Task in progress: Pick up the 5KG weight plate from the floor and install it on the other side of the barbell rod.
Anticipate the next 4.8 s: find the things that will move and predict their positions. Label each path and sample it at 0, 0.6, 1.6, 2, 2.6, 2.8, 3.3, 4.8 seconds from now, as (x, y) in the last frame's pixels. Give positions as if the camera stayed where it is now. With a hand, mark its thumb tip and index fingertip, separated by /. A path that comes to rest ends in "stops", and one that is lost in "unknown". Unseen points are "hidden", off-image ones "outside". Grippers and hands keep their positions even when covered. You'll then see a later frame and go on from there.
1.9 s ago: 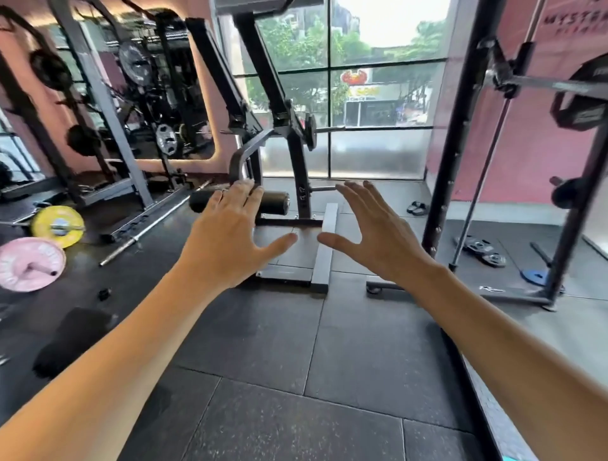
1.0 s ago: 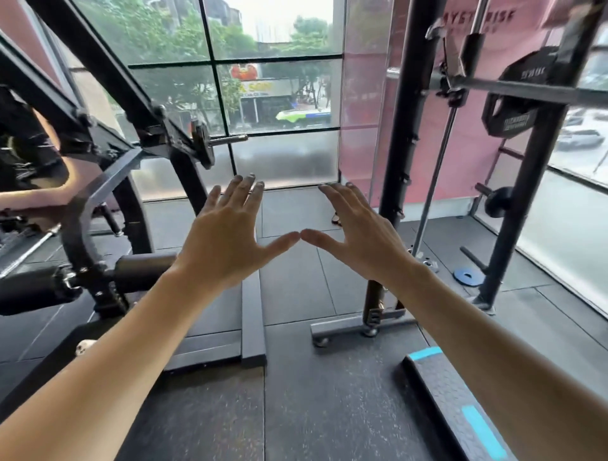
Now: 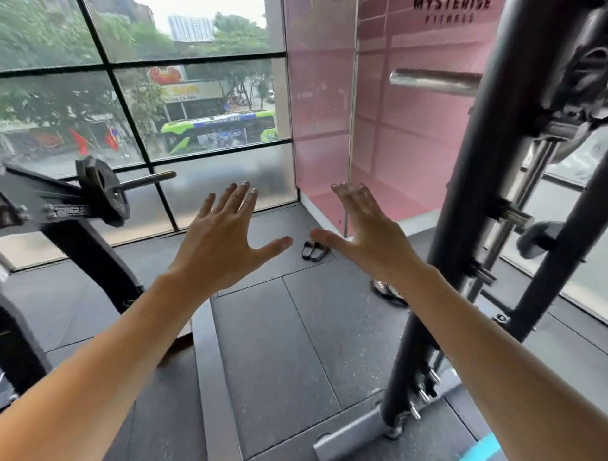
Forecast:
left hand: (290, 236)/(253, 181) (289, 155)/(269, 130) (312, 118)/(311, 104) (353, 113)/(356, 103) (404, 119)/(415, 113) (417, 130)/(429, 126) (437, 191)/(443, 190) (404, 280)/(416, 275)
right hand: (313, 231)/(333, 184) (302, 158)/(316, 137) (319, 118)/(337, 109) (360, 112)/(380, 107) (409, 123)/(431, 121) (421, 131)/(443, 132) (443, 187)/(460, 197) (406, 283)/(423, 290)

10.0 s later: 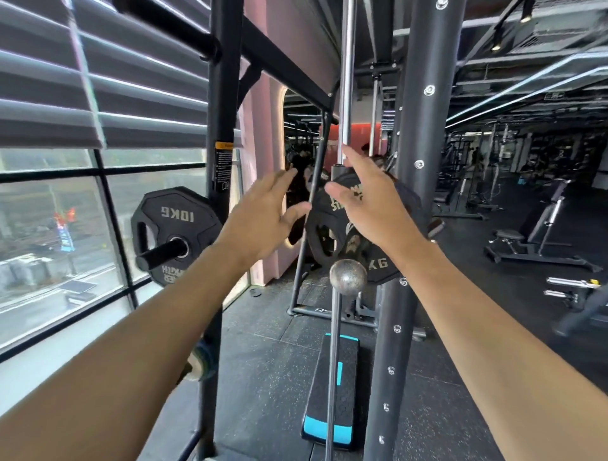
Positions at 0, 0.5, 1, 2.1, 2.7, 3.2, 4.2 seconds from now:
left hand: (306, 201)/(290, 166) (160, 269)/(137, 215) (10, 374)/outside outside outside outside outside
right hand: (329, 180)/(345, 143) (155, 264)/(186, 206) (49, 352)/(87, 308) outside outside outside (13, 444)/(50, 381)

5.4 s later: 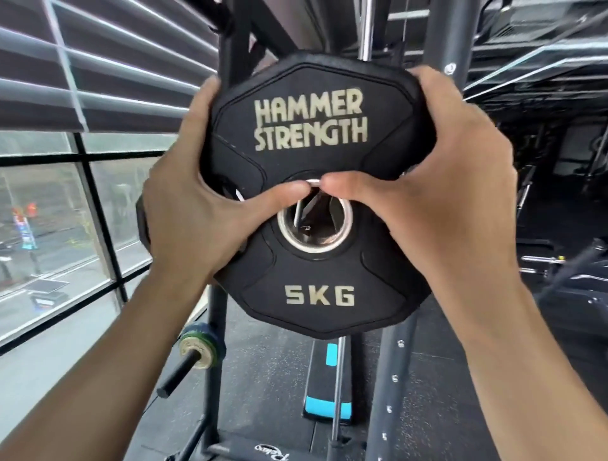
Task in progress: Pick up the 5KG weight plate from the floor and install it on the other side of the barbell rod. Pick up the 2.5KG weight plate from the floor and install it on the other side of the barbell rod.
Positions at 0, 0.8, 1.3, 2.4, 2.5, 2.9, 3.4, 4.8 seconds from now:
black 5KG Hammer Strength plate: (315, 204) (390, 235) (385, 216) (384, 214) (386, 213) (401, 210) stops
left hand: (302, 185)/(215, 85) (397, 210)/(356, 151) (387, 202)/(359, 169) (375, 188)/(345, 152) (368, 179)/(338, 144) (280, 190)/(247, 155) (74, 294)/(31, 275) outside
right hand: (326, 161)/(393, 87) (419, 215)/(459, 164) (407, 201)/(441, 162) (403, 183)/(441, 151) (398, 168)/(433, 137) (296, 156)/(317, 124) (90, 292)/(121, 259) outside

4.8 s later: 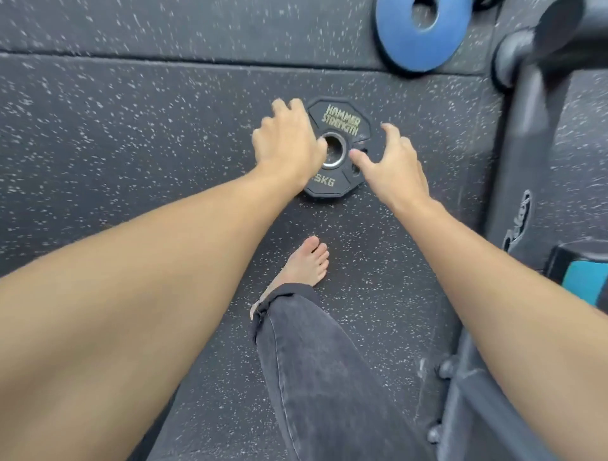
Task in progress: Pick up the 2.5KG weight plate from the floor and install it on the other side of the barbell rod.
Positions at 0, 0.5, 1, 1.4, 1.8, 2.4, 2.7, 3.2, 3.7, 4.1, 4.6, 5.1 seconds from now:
black 2.5KG Hammer Strength plate: (332, 149) (330, 149) (303, 124) hidden hidden hidden hidden hidden hidden hidden hidden hidden
left hand: (321, 139)/(292, 116) (315, 150)/(292, 110) (291, 110)/(233, 11) unknown
right hand: (355, 147)/(387, 123) (336, 152)/(381, 125) (327, 125)/(412, 66) unknown

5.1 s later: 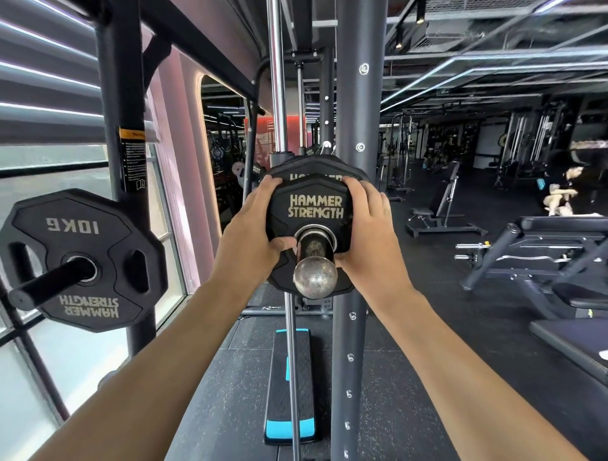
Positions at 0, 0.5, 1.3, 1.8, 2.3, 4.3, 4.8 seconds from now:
black 5KG Hammer Strength plate: (315, 171) (315, 171) (315, 171) (315, 171) (315, 171) (311, 185) (313, 187)
left hand: (294, 241)/(279, 176) (261, 164)/(269, 149) (276, 191)/(297, 151) (280, 183)/(291, 153) (280, 183)/(289, 155) unknown
right hand: (324, 258)/(346, 180) (356, 197)/(360, 143) (362, 192)/(337, 162) unknown

